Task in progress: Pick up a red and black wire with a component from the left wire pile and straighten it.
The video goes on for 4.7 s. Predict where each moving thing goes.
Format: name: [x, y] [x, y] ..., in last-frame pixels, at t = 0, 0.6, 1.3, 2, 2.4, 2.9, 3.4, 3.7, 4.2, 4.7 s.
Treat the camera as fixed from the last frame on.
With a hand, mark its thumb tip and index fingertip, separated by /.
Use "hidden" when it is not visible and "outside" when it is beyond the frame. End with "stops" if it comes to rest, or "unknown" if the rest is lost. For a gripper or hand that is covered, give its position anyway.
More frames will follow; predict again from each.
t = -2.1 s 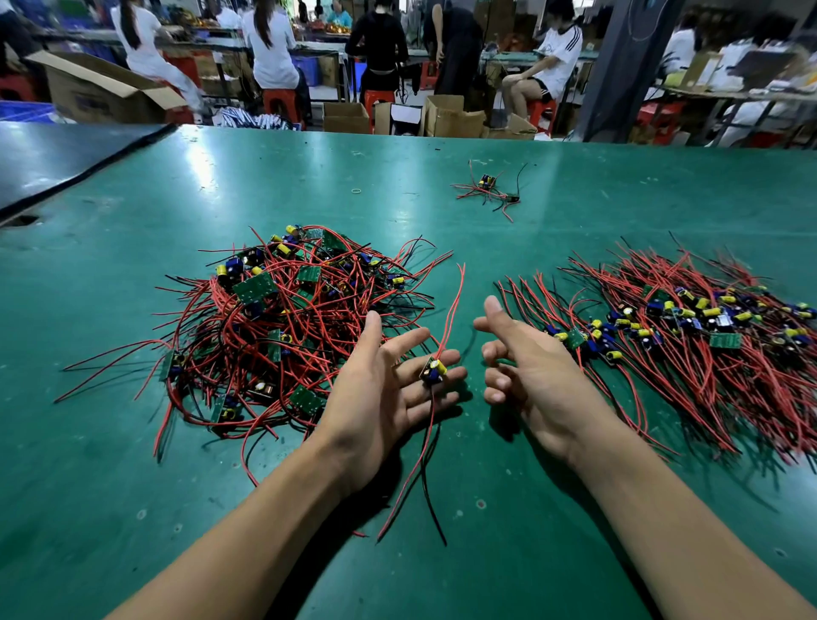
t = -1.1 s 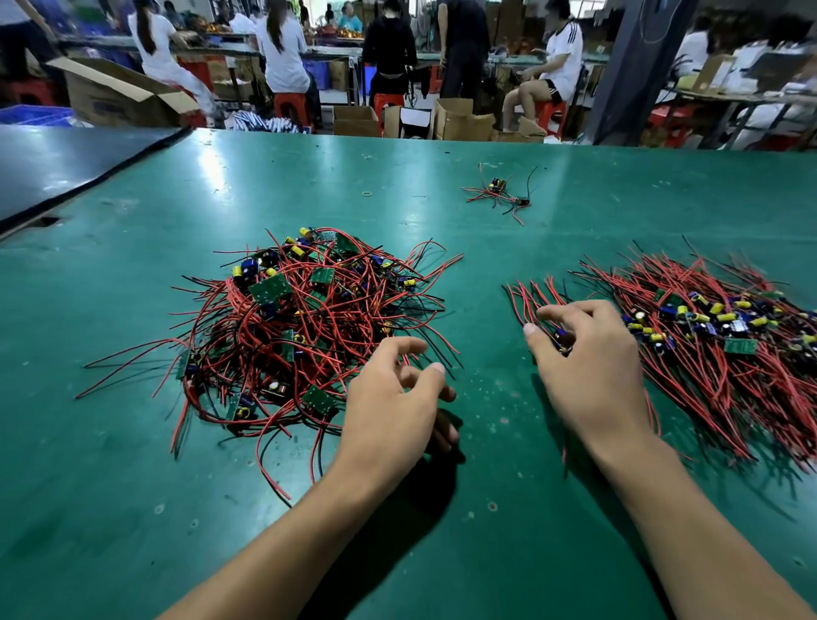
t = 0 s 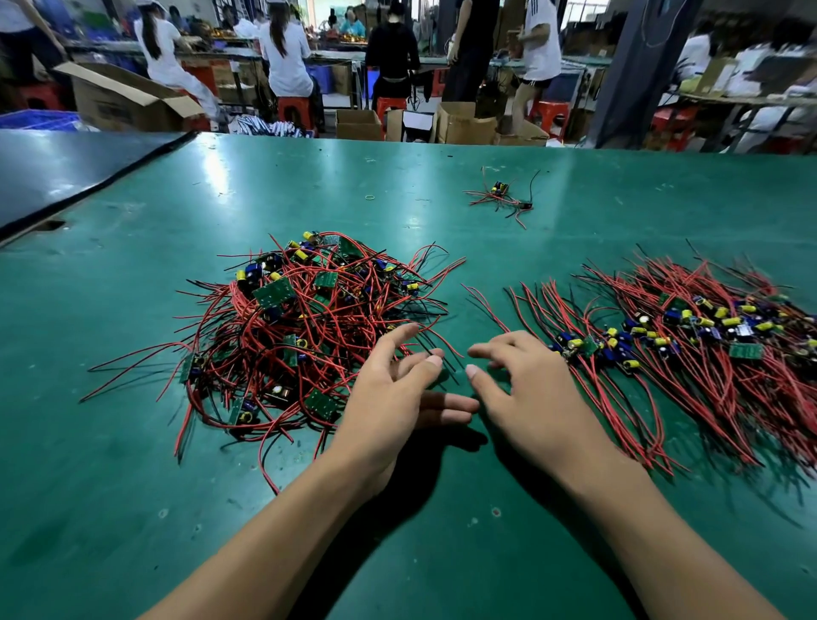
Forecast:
red and black wire with small circuit board: hidden hidden hidden [398, 330] [490, 272] [439, 355] [463, 412] [455, 397] [455, 413] [457, 435]
red and black wire with small circuit board: hidden hidden hidden hidden [469, 293] [498, 321] stops
left hand: [437, 356]/[427, 328] [463, 372]/[476, 357] [440, 356]/[434, 385] [424, 348]/[425, 373] [431, 353]/[434, 361] [431, 343]/[449, 351] [461, 372]/[476, 397] [455, 366]/[464, 386] [458, 383]/[467, 397] [471, 402]/[467, 417]
right hand: [473, 368]/[472, 351] [487, 371]/[489, 353] [423, 340]/[426, 327] [398, 324]/[407, 328] [502, 274]/[499, 269] [448, 374]/[450, 355] [442, 370]/[434, 359] [472, 345]/[470, 344] [456, 351]/[444, 365] [494, 319]/[475, 349]

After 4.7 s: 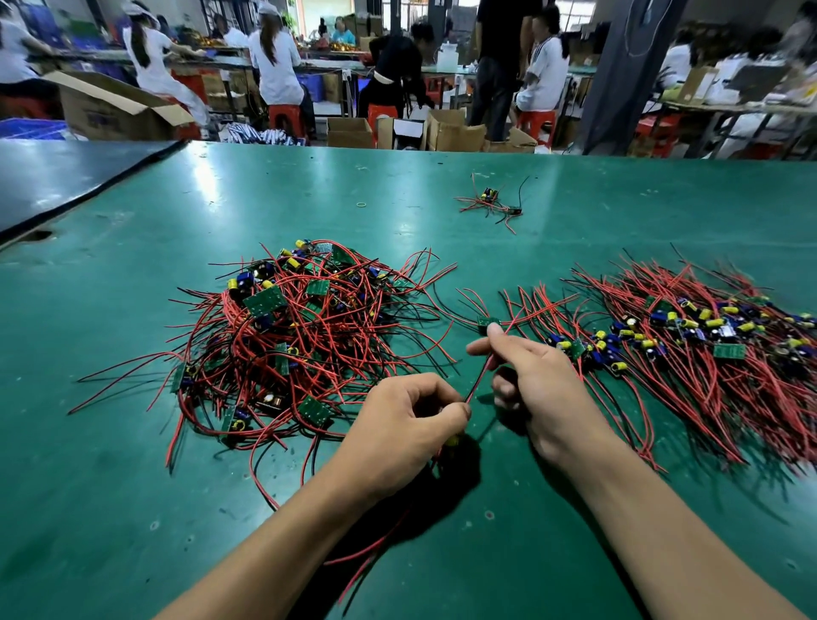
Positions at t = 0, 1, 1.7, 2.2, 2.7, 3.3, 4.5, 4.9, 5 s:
red and black wire with small circuit board: [451, 438] [444, 438] [438, 433] [435, 433] [437, 432] [435, 410] [444, 404] [453, 411] [451, 425]
left hand: [464, 406]/[461, 420] [466, 399]/[470, 420] [458, 394]/[464, 413] [457, 395]/[466, 412] [458, 397]/[465, 416] [443, 366]/[452, 383] [450, 360]/[457, 379] [467, 396]/[459, 387] [474, 409]/[466, 395]
right hand: [486, 323]/[467, 353] [473, 337]/[459, 360] [507, 314]/[477, 337] [470, 345]/[467, 349] [507, 320]/[488, 332] [462, 357]/[464, 369] [445, 378]/[472, 395] [450, 353]/[440, 365] [461, 339]/[447, 362]

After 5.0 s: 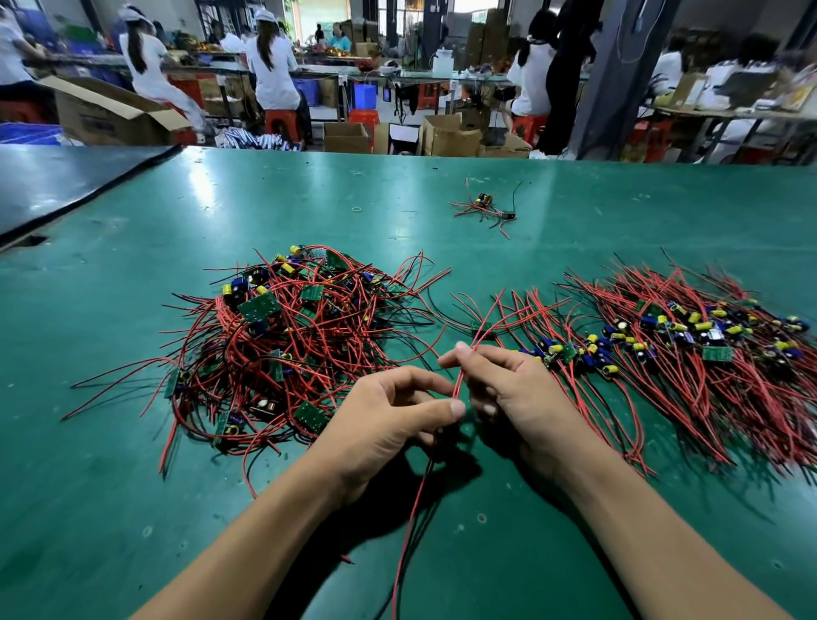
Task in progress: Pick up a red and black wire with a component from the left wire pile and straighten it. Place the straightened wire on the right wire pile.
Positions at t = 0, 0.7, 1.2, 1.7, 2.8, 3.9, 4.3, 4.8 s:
red and black wire with small circuit board: [443, 430] [437, 431] [443, 441] [435, 432] [428, 417] [557, 349] hidden hidden
red and black wire with small circuit board: [484, 332] [484, 332] [484, 332] [484, 332] [484, 332] [484, 332] [493, 303] [504, 265]
left hand: [465, 413]/[457, 399] [448, 390]/[453, 407] [464, 407]/[464, 420] [447, 392]/[449, 410] [437, 372]/[449, 385] [390, 338]/[445, 364] [419, 354]/[452, 378] [430, 365]/[451, 383]
right hand: [452, 344]/[439, 367] [437, 358]/[420, 379] [506, 316]/[507, 356] [439, 357]/[420, 378] [544, 289]/[479, 327] [526, 346]/[542, 324] [462, 356]/[456, 331] [507, 260]/[502, 248]

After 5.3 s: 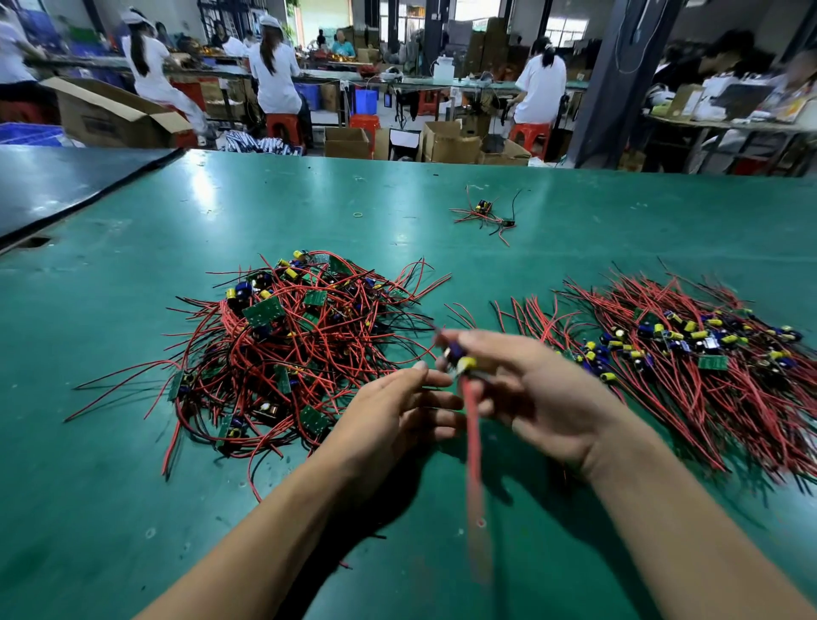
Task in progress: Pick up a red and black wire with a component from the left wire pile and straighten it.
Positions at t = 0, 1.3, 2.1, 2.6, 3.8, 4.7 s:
red and black wire with small circuit board: [460, 359] [449, 423] [425, 439] [429, 434] [433, 445] [427, 433]
left hand: [426, 363]/[456, 374] [443, 403]/[460, 406] [457, 402]/[458, 423] [464, 400]/[469, 414] [464, 396]/[468, 424] [447, 382]/[461, 397]
right hand: [455, 350]/[430, 349] [474, 350]/[481, 364] [437, 382]/[425, 378] [486, 334]/[470, 364] [514, 323]/[497, 346] [487, 333]/[462, 361]

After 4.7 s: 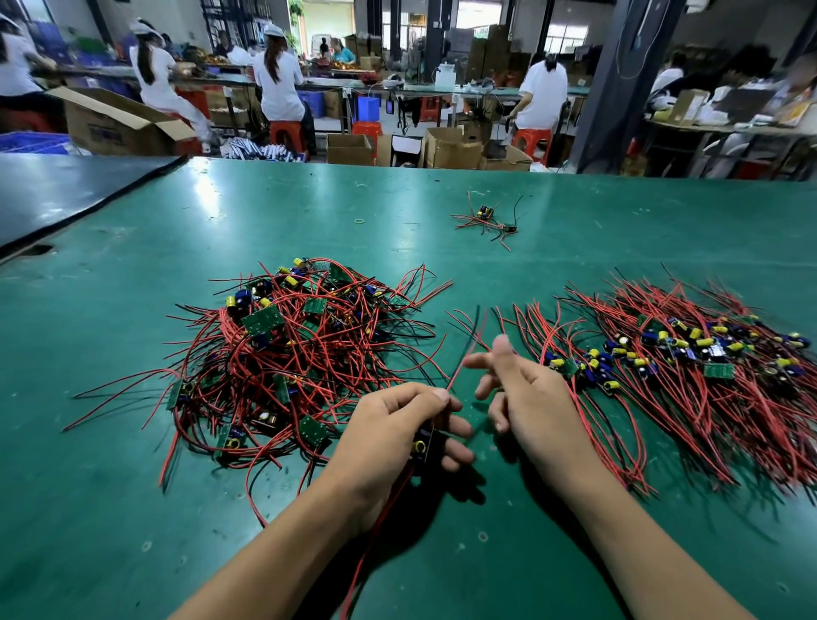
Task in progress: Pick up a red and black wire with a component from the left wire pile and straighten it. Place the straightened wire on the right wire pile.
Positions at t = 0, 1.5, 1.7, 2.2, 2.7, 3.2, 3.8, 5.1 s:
red and black wire with small circuit board: [426, 445] [465, 423] [460, 434] [454, 449] [446, 463] [439, 459] [440, 465] hidden
left hand: [447, 392]/[461, 407] [454, 402]/[455, 398] [462, 418]/[467, 407] [461, 424]/[461, 426] [473, 427]/[470, 450] [463, 420]/[478, 431] [470, 429]/[480, 443] [445, 394]/[457, 409]
right hand: [488, 341]/[462, 369] [451, 382]/[453, 385] [444, 390]/[439, 385] [448, 371]/[462, 405] [468, 363]/[451, 396] [460, 363]/[441, 391] [514, 330]/[488, 362] [459, 380]/[453, 371]

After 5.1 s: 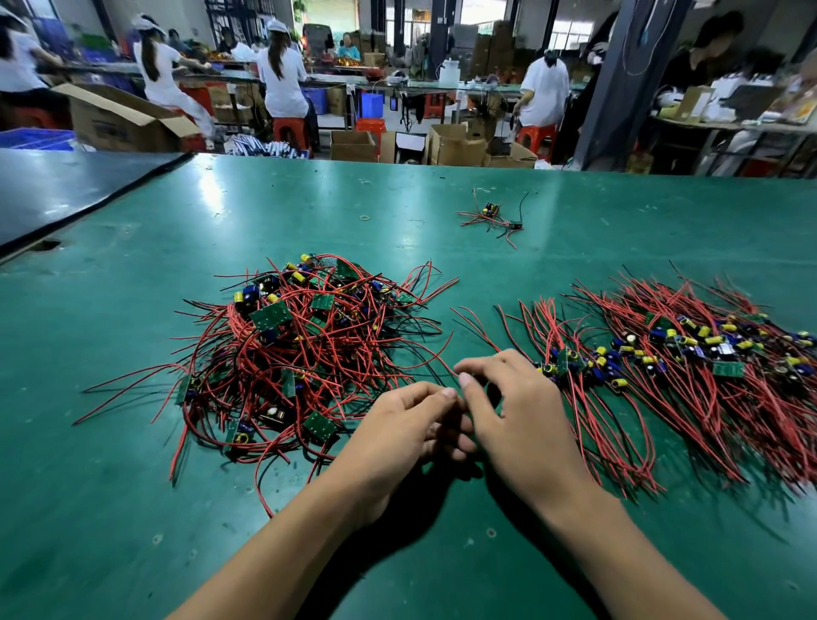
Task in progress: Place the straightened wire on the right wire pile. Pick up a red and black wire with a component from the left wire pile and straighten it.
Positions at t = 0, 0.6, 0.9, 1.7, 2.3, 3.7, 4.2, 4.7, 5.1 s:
red and black wire with small circuit board: hidden hidden hidden [391, 328] [463, 289] [473, 437] [464, 451] [458, 443] [459, 443]
left hand: [453, 390]/[465, 405] [418, 384]/[439, 387] [418, 388]/[437, 384] [430, 381]/[437, 381] [427, 380]/[428, 364] [468, 413]/[479, 422] [477, 419]/[496, 438] [475, 405]/[486, 434] [478, 411]/[489, 441]
right hand: [466, 377]/[460, 368] [394, 339]/[385, 326] [379, 339]/[378, 329] [371, 337]/[370, 329] [406, 273]/[433, 288] [451, 379]/[463, 391] [460, 372]/[485, 406] [446, 374]/[423, 400] [493, 336]/[465, 374]

